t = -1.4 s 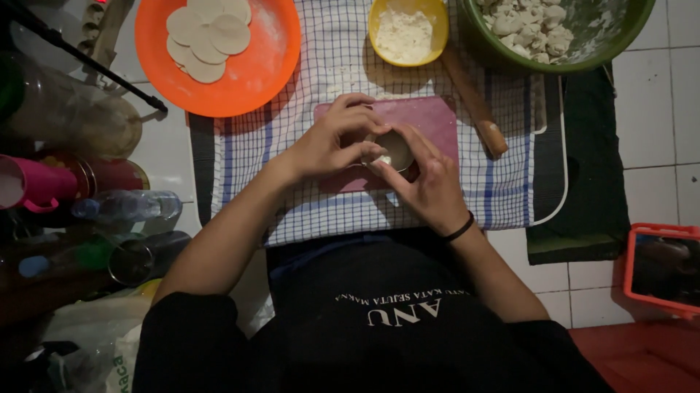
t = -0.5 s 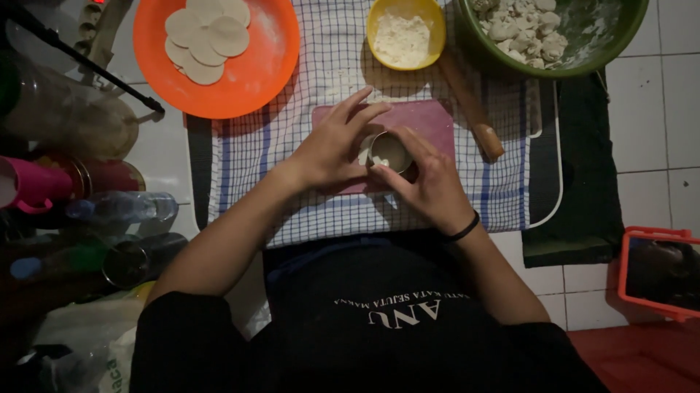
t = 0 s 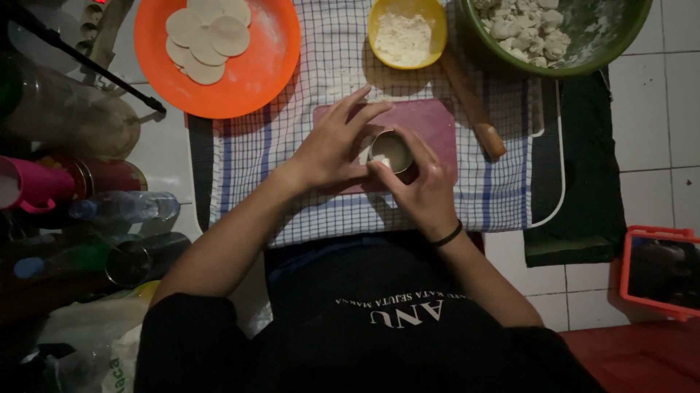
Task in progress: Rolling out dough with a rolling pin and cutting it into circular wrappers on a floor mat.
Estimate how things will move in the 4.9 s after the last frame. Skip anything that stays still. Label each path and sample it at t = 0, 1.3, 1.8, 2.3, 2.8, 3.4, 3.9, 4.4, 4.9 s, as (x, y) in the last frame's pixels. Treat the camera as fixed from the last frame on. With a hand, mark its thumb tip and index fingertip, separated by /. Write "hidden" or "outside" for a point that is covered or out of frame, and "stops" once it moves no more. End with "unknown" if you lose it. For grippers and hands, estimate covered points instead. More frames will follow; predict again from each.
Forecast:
metal ring cutter: (390, 152) (392, 151) (391, 154) (360, 58) (335, 71) stops
round dough wrapper: (389, 155) (389, 155) (389, 155) (389, 155) (389, 155) (379, 150) (379, 151) (340, 111) (204, 72)
left hand: (373, 171)/(386, 106) (370, 172)/(387, 104) (375, 175)/(386, 107) (376, 185)/(380, 127) (382, 180)/(384, 136) (384, 180)/(384, 136) (380, 174)/(374, 141) (315, 132)/(309, 122) (148, 68)/(147, 67)
right hand: (370, 164)/(390, 129) (388, 173)/(361, 146) (376, 188)/(371, 129) (345, 80)/(353, 19) (375, 113)/(375, 90) (390, 163)/(393, 139) (398, 157)/(391, 139) (327, 112)/(332, 103) (185, 57)/(182, 54)

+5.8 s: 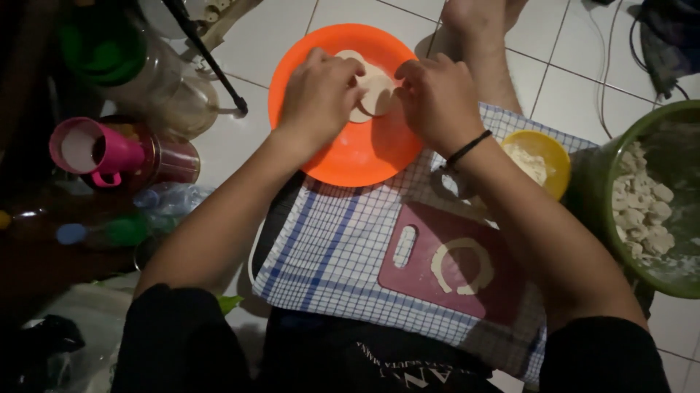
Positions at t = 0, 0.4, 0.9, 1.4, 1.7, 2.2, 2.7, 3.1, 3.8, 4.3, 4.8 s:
dough scrap: (462, 265) (462, 265) (459, 240) (461, 245) (458, 238) (452, 248) (460, 245) (475, 239) (499, 241) (494, 246) (493, 246)
left hand: (359, 89)/(360, 73) (403, 161)/(409, 146) (465, 279)/(475, 241) (489, 281)/(493, 272) (488, 278)/(488, 273) (487, 272)/(500, 275) (487, 271)/(503, 279) (494, 283)/(500, 265) (503, 284)/(506, 265) stops
right hand: (406, 88)/(401, 79) (465, 190)/(456, 176) (482, 291)/(500, 266) (498, 273)/(494, 264) (501, 292)/(493, 262) (484, 277)/(483, 256) (488, 270)/(485, 257) (503, 265)/(511, 249) (526, 268)/(519, 268) (510, 264)/(519, 259) (511, 267)/(508, 262)

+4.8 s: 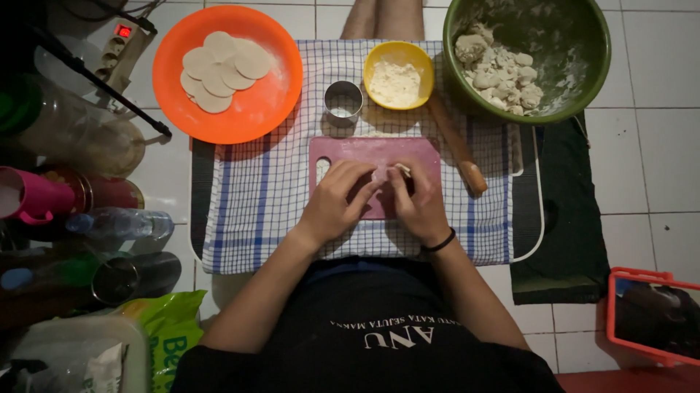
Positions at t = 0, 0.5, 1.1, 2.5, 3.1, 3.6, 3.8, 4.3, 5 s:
dough scrap: (402, 170) (405, 165) (427, 156) (406, 181) (404, 167) (416, 168) (406, 174) (399, 178) (371, 190)
left hand: (380, 185)/(378, 168) (367, 174)/(374, 163) (363, 168)/(369, 155) (370, 175)/(373, 162) (370, 176)/(373, 162) (369, 173)/(371, 160) (368, 174)/(371, 161) (368, 175)/(371, 161) (374, 199)/(368, 182)
right hand: (389, 172)/(386, 169) (381, 172)/(393, 155) (425, 150)/(420, 137) (397, 178)/(393, 174) (398, 173)/(402, 146) (408, 171)/(398, 176) (412, 172)/(392, 187) (401, 175)/(390, 186) (374, 184)/(370, 205)

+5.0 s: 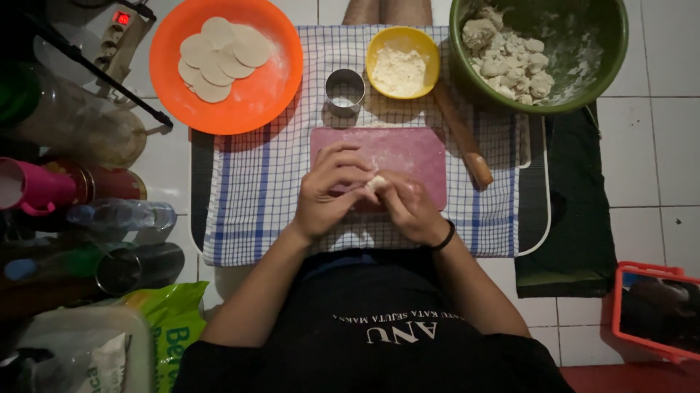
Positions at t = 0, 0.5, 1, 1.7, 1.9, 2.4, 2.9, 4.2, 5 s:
dough scrap: (376, 184) (375, 190) (375, 182) (382, 160) (385, 165) (391, 173) (396, 166) (386, 166) (392, 164)
left hand: (380, 194)/(373, 177) (377, 193)/(368, 190) (377, 187)/(372, 175) (369, 167)/(368, 146) (369, 167)/(367, 148) (370, 167)/(370, 151) stops
right hand: (380, 179)/(375, 200) (376, 189)/(372, 201) (389, 172)/(367, 180) (386, 160)/(379, 148) (383, 160)/(376, 157) (385, 169)/(376, 170) (372, 172)/(380, 155) (386, 166)/(374, 154) (400, 157)/(388, 153)

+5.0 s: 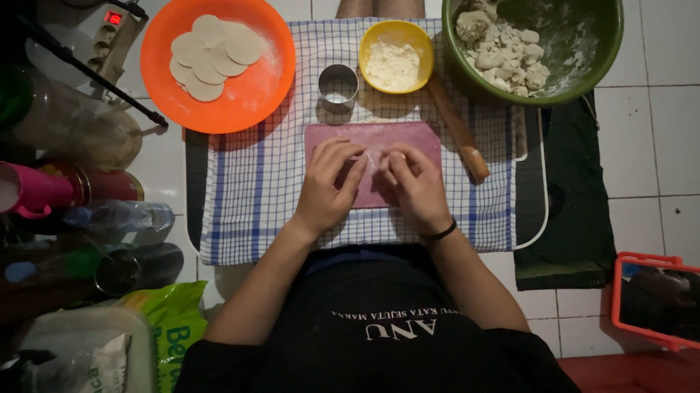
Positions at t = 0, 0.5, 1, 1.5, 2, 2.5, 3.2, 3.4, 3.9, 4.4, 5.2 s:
dough scrap: (389, 159) (390, 145) (390, 155) (396, 165) (473, 130) (562, 30) outside outside (494, 5) outside outside
left hand: (366, 162)/(367, 148) (364, 162)/(366, 147) (366, 163)/(368, 148) (370, 163)/(372, 148) (418, 157)/(423, 139) (501, 66)/(516, 38) (486, 23)/(474, 24) (482, 35)/(469, 35) (482, 34)/(472, 33) (479, 38)/(468, 39) (478, 40)/(467, 40)
right hand: (397, 152)/(385, 149) (402, 151)/(391, 126) (396, 159)/(386, 138) (389, 159)/(378, 183) (466, 139)/(452, 119) (556, 39)/(556, 19) (515, 13)/outside (511, 13)/outside (514, 14)/(507, 6) outside outside

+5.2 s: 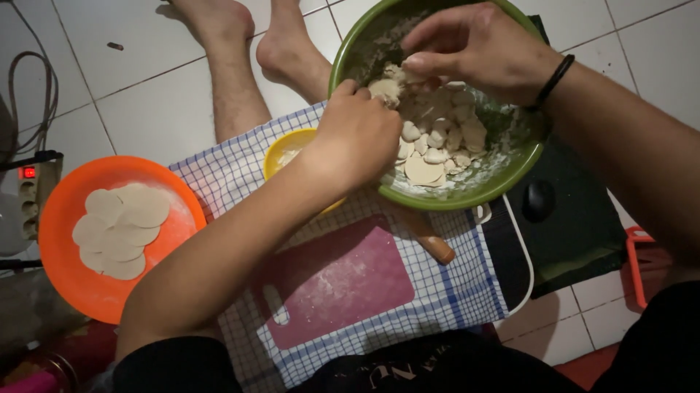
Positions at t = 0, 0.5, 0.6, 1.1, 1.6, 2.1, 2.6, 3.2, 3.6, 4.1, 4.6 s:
dough scrap: (416, 66) (422, 74) (418, 77) (410, 66) (416, 64) (422, 62) (420, 115) (323, 287) (315, 273) (294, 271) (307, 291)
left hand: (386, 133)/(376, 130) (386, 136)/(375, 131) (386, 133)/(374, 132) (387, 138)/(375, 135) (384, 139)/(375, 137) (385, 141)/(375, 141) (390, 159)/(379, 154) (309, 303)/(307, 295) (314, 304)/(309, 297) (289, 284)/(283, 278) (308, 286)/(308, 278)
right hand: (416, 70)/(406, 49) (427, 78)/(420, 68) (440, 77)/(418, 65) (412, 83)/(408, 54) (416, 74)/(404, 69) (423, 60)/(413, 46) (423, 129)/(407, 107) (326, 292)/(308, 259) (321, 255)/(311, 243) (331, 272)/(312, 215) (328, 278)/(310, 255)

